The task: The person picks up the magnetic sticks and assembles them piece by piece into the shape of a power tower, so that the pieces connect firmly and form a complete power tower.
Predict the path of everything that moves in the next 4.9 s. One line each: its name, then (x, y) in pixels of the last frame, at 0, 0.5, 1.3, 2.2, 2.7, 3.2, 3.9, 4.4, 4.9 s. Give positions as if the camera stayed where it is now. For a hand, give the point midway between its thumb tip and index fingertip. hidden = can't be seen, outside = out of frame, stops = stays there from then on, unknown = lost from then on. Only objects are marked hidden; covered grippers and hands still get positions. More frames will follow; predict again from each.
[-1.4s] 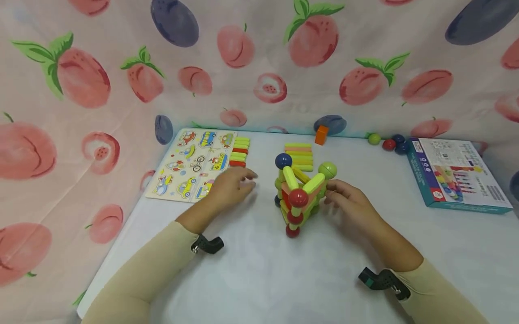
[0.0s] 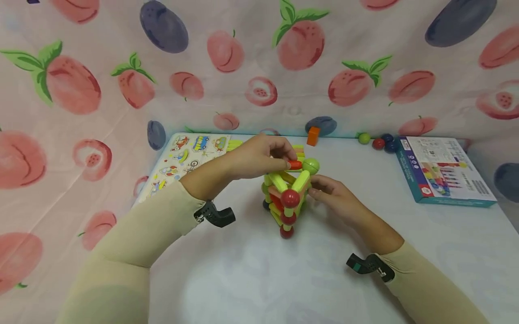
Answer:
magnetic stick-and-ball tower: (287, 197) (286, 196) (298, 189) (299, 190) (298, 189) (298, 189) (299, 189) (286, 191) (286, 192)
short red magnetic stick: (293, 166) (299, 161) (299, 161) (299, 161) (299, 161) (299, 161) (306, 160) (300, 174) (293, 181)
short lime magnetic stick: (231, 162) (231, 162) (231, 162) (285, 140) (285, 141) (285, 141) (285, 141) (312, 146) (313, 159)
short lime magnetic stick: (231, 157) (231, 157) (231, 157) (235, 158) (236, 159) (255, 163) (303, 175) (268, 149) (271, 144)
left hand: (294, 163) (264, 175) (271, 169) (282, 143) (241, 152) unknown
right hand: (306, 185) (307, 218) (311, 206) (328, 185) (326, 184) (324, 185) (322, 183) (303, 216) (311, 200)

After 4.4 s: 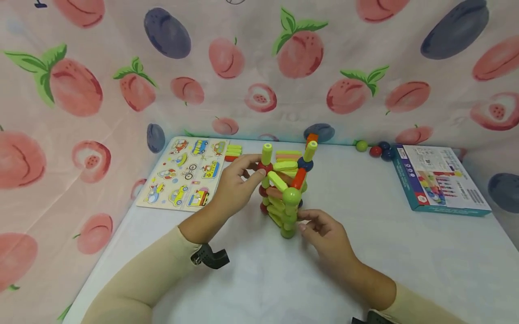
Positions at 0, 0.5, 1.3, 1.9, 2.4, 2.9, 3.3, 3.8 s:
short lime magnetic stick: (310, 151) (311, 164) stops
short red magnetic stick: (230, 158) (239, 156) (252, 151) (274, 180) stops
red magnetic ball: (375, 151) (375, 151) (375, 151) (375, 151) (359, 137) (344, 125) (272, 133) (273, 134)
left hand: (268, 164) (253, 151) (257, 148) (278, 178) (277, 181) (264, 152) (274, 148) (269, 157)
right hand: (300, 221) (309, 206) (306, 196) (309, 196) (372, 152) (342, 128) (274, 130) (385, 150)

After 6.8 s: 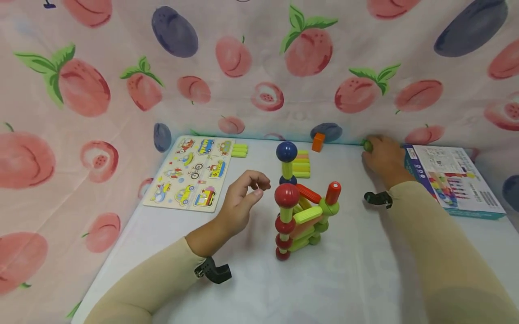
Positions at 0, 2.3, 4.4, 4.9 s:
magnetic stick-and-ball tower: (300, 216) (301, 215) (299, 203) (299, 203)
short lime magnetic stick: (287, 169) (289, 169) (279, 184) (279, 184)
lime magnetic ball: (368, 145) (319, 141) stops
long lime magnetic stick: (301, 175) (320, 171) (300, 169) (300, 169)
left hand: (265, 187) (289, 169) (275, 176) (303, 151)
right hand: (367, 144) (319, 178) (303, 172) unknown

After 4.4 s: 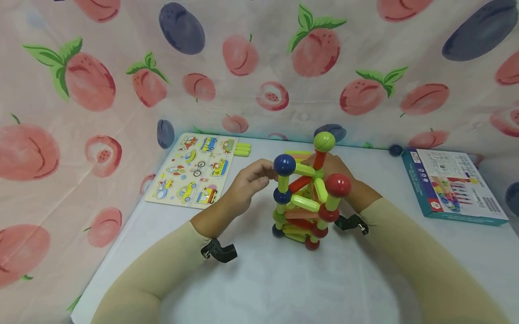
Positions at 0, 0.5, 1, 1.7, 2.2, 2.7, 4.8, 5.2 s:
short lime magnetic stick: (283, 184) (283, 184) (283, 184) (284, 183) (287, 198) (337, 205) stops
short lime magnetic stick: (332, 202) (332, 202) (332, 202) (332, 208) (334, 188) (310, 165) (305, 167) (311, 164)
short red magnetic stick: (319, 159) (319, 159) (319, 159) (318, 161) (294, 157) (284, 203) (283, 203) (282, 195)
red magnetic ball: (338, 185) (338, 185) (338, 185) (338, 193) (345, 175) (319, 148) (309, 149) (314, 146)
dark blue magnetic ball: (284, 165) (284, 165) (284, 165) (284, 164) (288, 179) (348, 189) stops
lime magnetic ball: (324, 141) (324, 141) (324, 141) (326, 143) (298, 140) (286, 185) (284, 185) (283, 177)
long lime magnetic stick: (305, 169) (305, 169) (305, 169) (305, 170) (308, 183) (312, 201) (311, 201) (309, 197)
long yellow magnetic stick: hidden hidden (340, 164) (327, 170) (313, 168) (298, 189) (296, 190) (300, 187)
long lime magnetic stick: (301, 166) (301, 166) (301, 166) (301, 166) (301, 166) (301, 166) (319, 175) (322, 172)
left hand: (279, 175) (308, 151) (318, 157) (318, 163) (293, 168) (285, 206) (303, 172) (308, 171)

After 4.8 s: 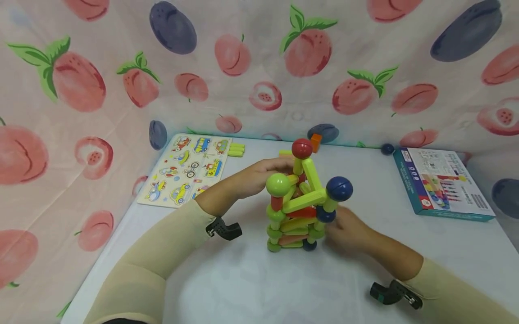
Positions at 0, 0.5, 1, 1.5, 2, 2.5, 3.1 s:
magnetic stick-and-ball tower: (300, 207) (301, 205) (313, 191) stops
short lime magnetic stick: (331, 204) (329, 204) (346, 169) (340, 163) stops
short lime magnetic stick: (298, 167) (304, 164) (301, 150) (294, 155) stops
short red magnetic stick: (277, 202) (276, 195) (307, 188) (313, 192) stops
red magnetic ball: (302, 148) (307, 146) (304, 133) (297, 137) stops
dark blue magnetic ball: (339, 188) (337, 188) (355, 152) (350, 146) stops
lime magnetic ball: (277, 184) (277, 177) (310, 170) (319, 175) stops
long lime magnetic stick: (305, 201) (302, 197) (330, 175) (331, 175) stops
long yellow magnetic stick: (289, 190) (294, 187) (298, 184) (302, 182) hidden hidden hidden
long lime magnetic stick: (312, 175) (314, 172) (320, 154) stops
short lime magnetic stick: (235, 154) (235, 154) (235, 154) (236, 155) (237, 155) (262, 151) (329, 141)
left hand: (297, 172) (301, 170) (299, 162) (258, 155) (236, 157) unknown
right hand: (315, 215) (301, 233) (316, 215) (323, 202) (348, 171) (365, 147) (354, 142)

